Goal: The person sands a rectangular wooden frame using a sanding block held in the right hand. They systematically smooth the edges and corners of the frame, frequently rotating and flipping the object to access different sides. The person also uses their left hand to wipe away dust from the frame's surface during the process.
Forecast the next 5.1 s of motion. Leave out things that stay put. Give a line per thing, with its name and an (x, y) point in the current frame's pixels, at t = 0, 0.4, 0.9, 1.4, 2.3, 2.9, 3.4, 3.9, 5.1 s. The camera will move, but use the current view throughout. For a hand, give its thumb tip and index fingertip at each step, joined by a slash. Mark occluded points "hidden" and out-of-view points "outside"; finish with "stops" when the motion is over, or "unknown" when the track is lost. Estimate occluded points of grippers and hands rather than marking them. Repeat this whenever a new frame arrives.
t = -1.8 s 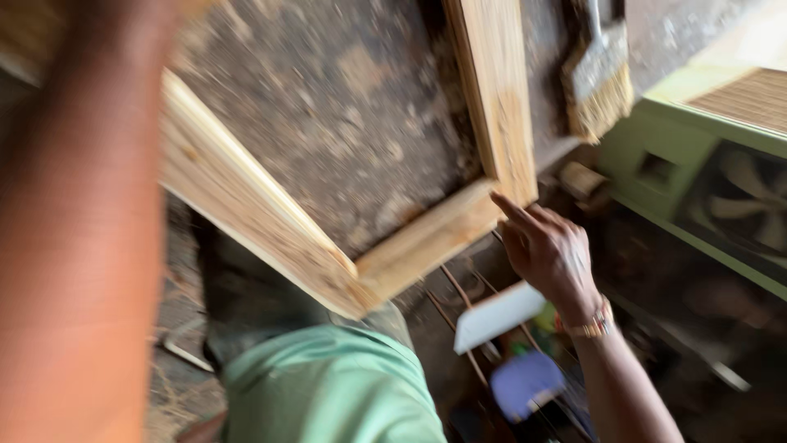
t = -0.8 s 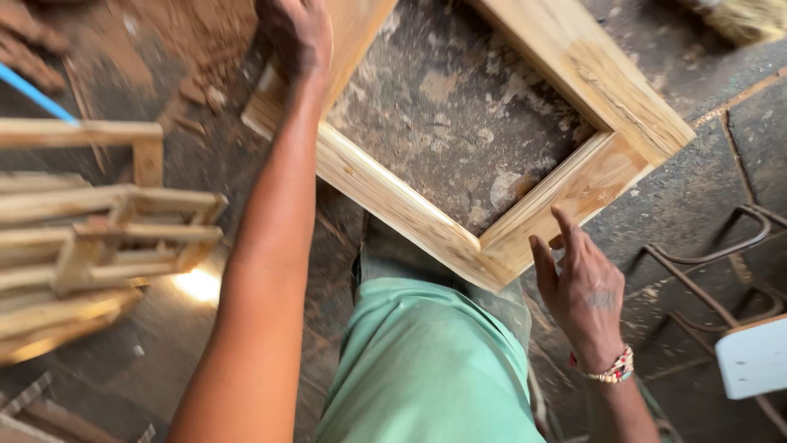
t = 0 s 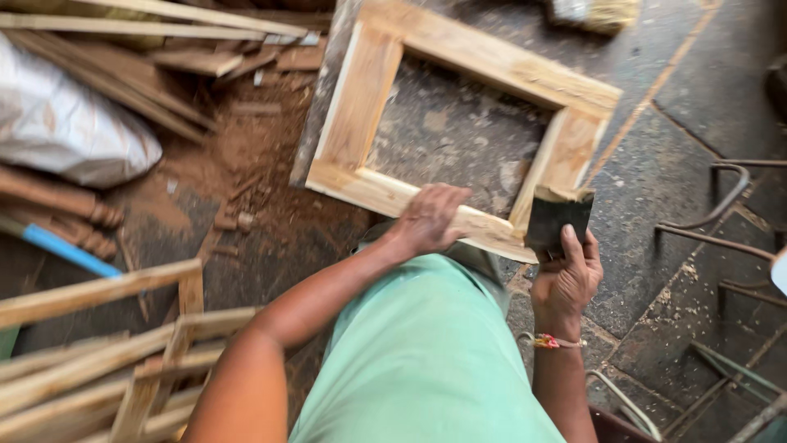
rectangular wooden frame: (457, 133) (462, 131) (449, 124) (451, 128) (451, 128) (451, 128) (451, 128) (449, 133) (488, 160)
flat dark scraper blade: (558, 221) (566, 265) (471, 183) (361, 152) (361, 152) (378, 157) (482, 189) (584, 309) (662, 285)
left hand: (467, 235)/(467, 194) (426, 220)/(446, 186) (428, 231)/(419, 202) (336, 282)/(326, 280) (332, 284)/(325, 284) (319, 254)/(309, 251) (401, 220)/(395, 204) (432, 233)/(452, 186) (488, 234)/(495, 179)
right hand: (570, 230)/(574, 224) (571, 269)/(581, 257) (474, 186)/(468, 163) (378, 159)/(353, 160) (372, 161)/(357, 166) (390, 162)/(371, 162) (486, 192)/(473, 177) (580, 306)/(590, 289) (659, 289)/(669, 269)

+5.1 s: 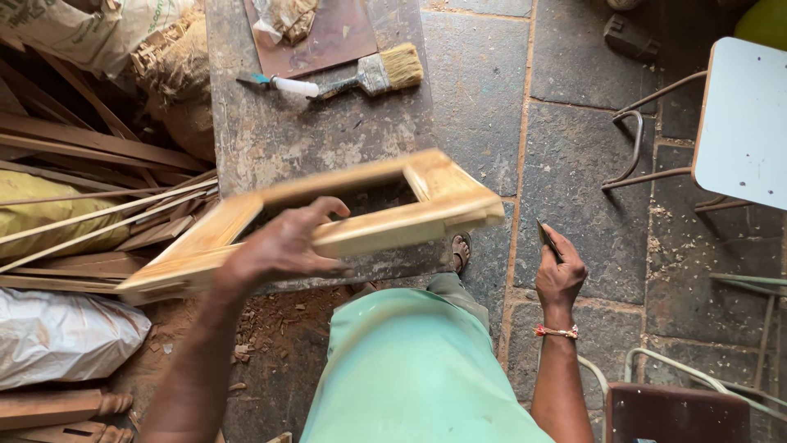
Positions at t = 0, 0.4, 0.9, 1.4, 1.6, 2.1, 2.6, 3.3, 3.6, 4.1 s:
rectangular wooden frame: (326, 215) (317, 165) (309, 155) (326, 193) (336, 199) (343, 204) (337, 197) (333, 215) stops
flat dark scraper blade: (550, 241) (546, 237) (542, 228) (556, 250) (559, 272) (532, 271) (474, 198) (429, 130) (427, 123) (425, 150)
left hand: (344, 268)/(341, 225) (314, 171)/(288, 142) (331, 145)/(276, 135) (336, 119)/(299, 131) (347, 120)/(312, 134) (352, 150)/(333, 135) (309, 90)/(277, 84) (313, 114)/(277, 117) stops
right hand: (549, 246)/(547, 226) (547, 241)/(546, 223) (542, 234)/(543, 215) (554, 257)/(559, 236) (556, 278)/(562, 257) (532, 270)/(536, 252) (478, 198)/(475, 178) (438, 137)/(423, 137) (436, 132)/(417, 132) (432, 145)/(413, 139)

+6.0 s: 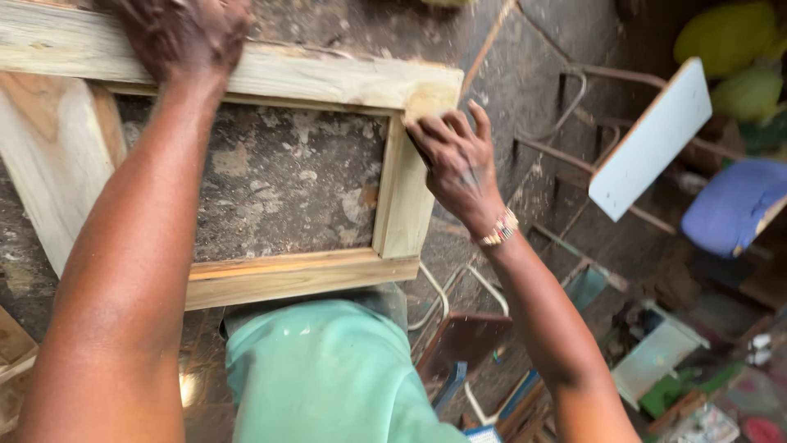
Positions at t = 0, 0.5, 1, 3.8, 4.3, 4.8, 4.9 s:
flat dark scraper blade: (418, 141) (435, 122) (425, 150) (462, 128) (472, 166) (443, 234) (442, 242)
right hand: (434, 135)/(411, 117) (452, 128)/(429, 114) (438, 151)/(417, 139) (471, 121)/(445, 112) (472, 170)/(455, 149) (446, 235)/(444, 214) (449, 242)/(447, 223)

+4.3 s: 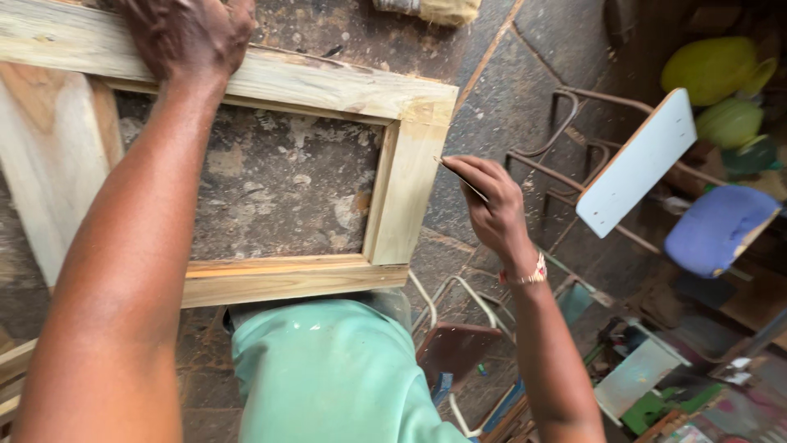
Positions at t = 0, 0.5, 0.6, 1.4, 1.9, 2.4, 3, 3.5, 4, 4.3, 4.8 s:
flat dark scraper blade: (462, 178) (431, 243) (430, 251) hidden hidden outside outside outside outside outside outside
right hand: (462, 182)/(446, 162) (434, 245)/(434, 224) (437, 251)/(436, 233) unknown

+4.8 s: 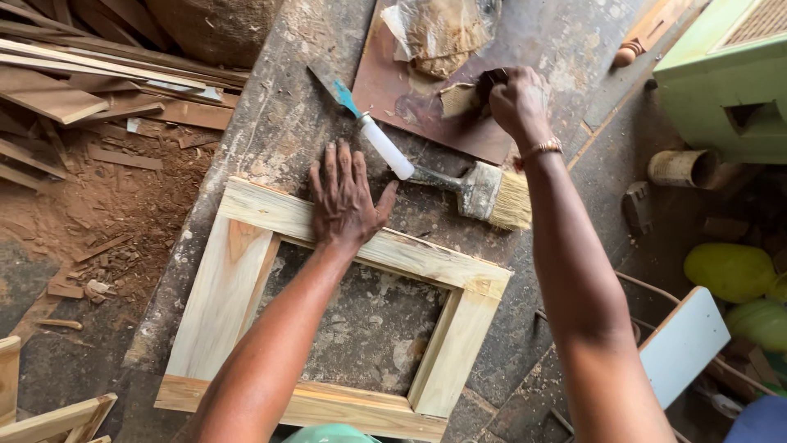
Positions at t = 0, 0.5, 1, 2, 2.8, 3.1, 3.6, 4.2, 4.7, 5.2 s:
flat dark scraper blade: (484, 89) (452, 76) (428, 74) (477, 77) (480, 74) (458, 138) (430, 118) (446, 96) (464, 114) (466, 89)
right hand: (499, 69)/(492, 63) (456, 70)/(438, 67) (433, 64)/(419, 65) (485, 48)/(475, 52) (477, 64)/(459, 59) (464, 139)/(450, 135) (447, 111)/(434, 110) (450, 84)/(447, 78) (461, 120)/(449, 96) (489, 69)/(474, 82)

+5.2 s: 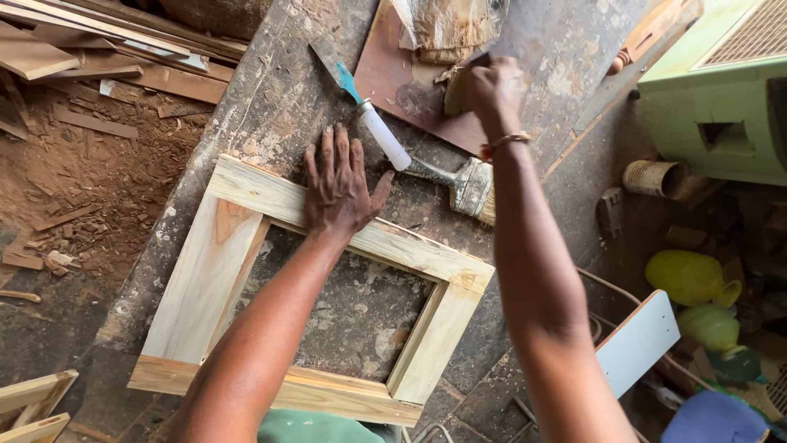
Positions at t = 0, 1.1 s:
flat dark scraper blade: (467, 81) (495, 91)
right hand: (492, 63)/(476, 74) (497, 73)/(501, 64)

